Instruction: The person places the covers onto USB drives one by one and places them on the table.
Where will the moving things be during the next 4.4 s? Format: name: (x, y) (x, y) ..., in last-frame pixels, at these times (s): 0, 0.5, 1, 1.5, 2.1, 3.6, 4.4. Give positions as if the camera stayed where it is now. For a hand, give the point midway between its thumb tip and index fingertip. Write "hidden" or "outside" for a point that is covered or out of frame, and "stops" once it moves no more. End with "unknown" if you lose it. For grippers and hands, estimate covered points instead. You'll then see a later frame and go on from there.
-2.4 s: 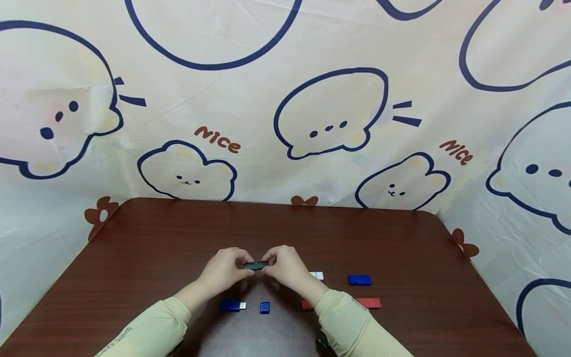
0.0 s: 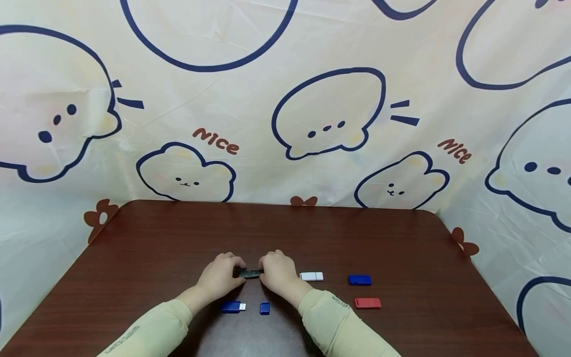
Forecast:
blue USB drive: (233, 307) (233, 307) (235, 306) (236, 307) (240, 298) (245, 288) (247, 288)
blue USB cap: (264, 308) (264, 308) (263, 309) (263, 305) (263, 289) stops
left hand: (240, 276) (235, 296) (226, 309) (226, 311) (233, 301) (239, 290) (242, 290)
right hand: (256, 274) (259, 275) (262, 311) (261, 307) (259, 293) (256, 286) (254, 287)

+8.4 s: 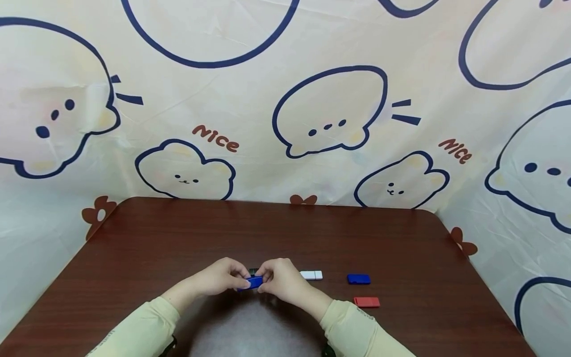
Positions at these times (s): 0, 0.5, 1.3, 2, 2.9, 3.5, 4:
blue USB drive: (251, 284) (253, 285) (252, 288) (252, 290) (248, 297) stops
blue USB cap: (260, 282) (261, 283) (262, 286) (263, 288) (257, 297) stops
left hand: (245, 285) (247, 288) (245, 292) (246, 293) (239, 302) (236, 303) (241, 298)
right hand: (251, 285) (252, 287) (254, 290) (255, 291) (254, 302) (252, 305) (257, 304)

